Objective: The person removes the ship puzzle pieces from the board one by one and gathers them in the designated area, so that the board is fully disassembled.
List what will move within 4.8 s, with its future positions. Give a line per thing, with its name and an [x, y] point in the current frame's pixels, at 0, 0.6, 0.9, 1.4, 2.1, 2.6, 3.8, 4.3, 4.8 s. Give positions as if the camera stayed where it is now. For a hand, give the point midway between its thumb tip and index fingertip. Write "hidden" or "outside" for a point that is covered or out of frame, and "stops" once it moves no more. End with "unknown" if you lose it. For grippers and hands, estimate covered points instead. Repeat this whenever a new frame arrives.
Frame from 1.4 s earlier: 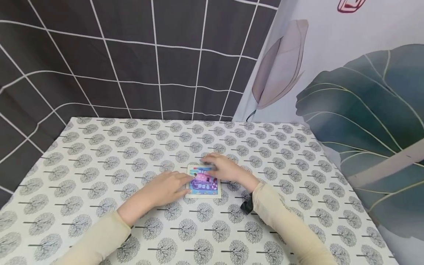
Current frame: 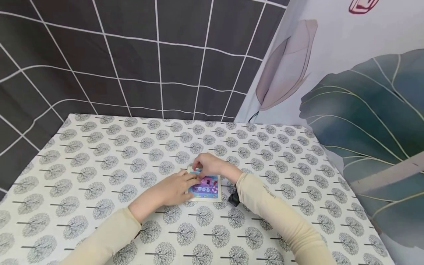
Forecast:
light blue and white corner puzzle piece: [194, 172] [194, 171] [194, 173] [194, 174] [194, 172] [205, 172] [227, 174] stops
left hand: [200, 189] [199, 189] [195, 193] [193, 194] [193, 194] [194, 192] [194, 193] [201, 191] [208, 193]
right hand: [197, 175] [197, 175] [197, 176] [197, 176] [197, 173] [210, 174] [229, 176] stops

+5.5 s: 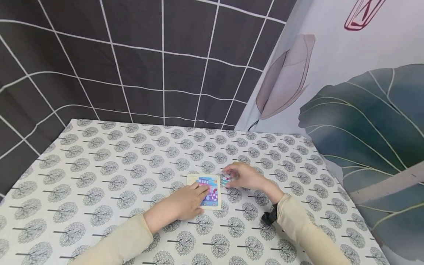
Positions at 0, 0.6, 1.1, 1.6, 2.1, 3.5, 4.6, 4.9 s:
blue puzzle piece with ship windows: [203, 181] [203, 181] [202, 181] [202, 178] [203, 179] [211, 178] [237, 183] [240, 183]
right hand: [227, 180] [209, 179] [203, 182] [202, 183] [203, 182] [213, 176] [240, 182] [244, 182]

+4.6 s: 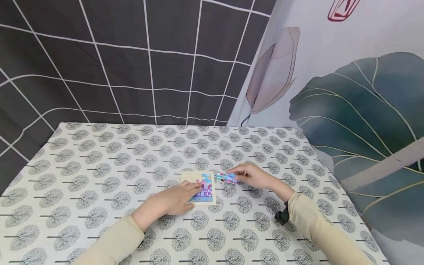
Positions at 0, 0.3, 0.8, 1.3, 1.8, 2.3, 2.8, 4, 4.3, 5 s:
right hand: [234, 177] [237, 176] [238, 176] [237, 176] [238, 175] [233, 171] [214, 175] [207, 184] [207, 179] [206, 180]

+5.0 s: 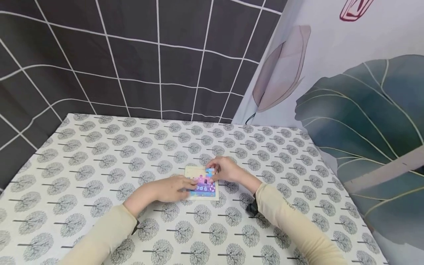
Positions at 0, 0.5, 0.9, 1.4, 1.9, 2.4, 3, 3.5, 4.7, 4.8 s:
sky blue corner puzzle piece: [210, 172] [210, 169] [218, 170] [234, 173] [241, 174] [249, 175] [250, 174] [250, 175] hidden hidden
left hand: [196, 192] [196, 191] [197, 188] [196, 189] [196, 188] [196, 188] [195, 188] [196, 190] [188, 197] [187, 197]
right hand: [210, 176] [210, 173] [220, 173] [235, 177] [243, 177] [252, 177] [252, 177] [252, 177] [225, 170] [221, 169]

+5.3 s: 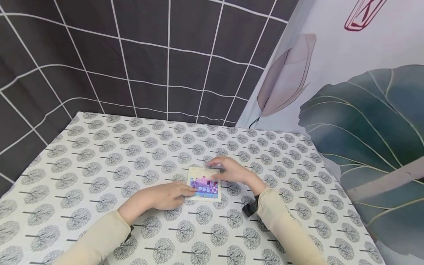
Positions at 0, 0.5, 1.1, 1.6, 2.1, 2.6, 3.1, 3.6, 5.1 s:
purple and blue puzzle piece: [195, 183] [195, 182] [194, 183] [195, 183] [194, 183] [195, 183] [195, 182] [206, 182] [227, 187]
right hand: [211, 172] [199, 179] [197, 183] [198, 184] [197, 183] [197, 182] [197, 179] [210, 180] [230, 188]

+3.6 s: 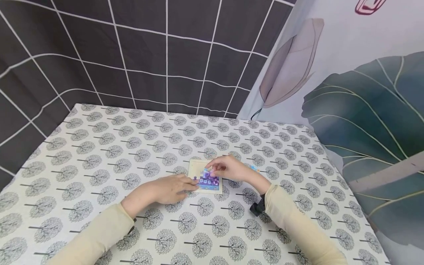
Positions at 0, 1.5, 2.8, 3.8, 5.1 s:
purple and blue puzzle piece: [207, 174] [229, 180] [230, 181] hidden [229, 181]
right hand: [212, 173] [231, 180] [231, 180] [216, 174] [207, 176]

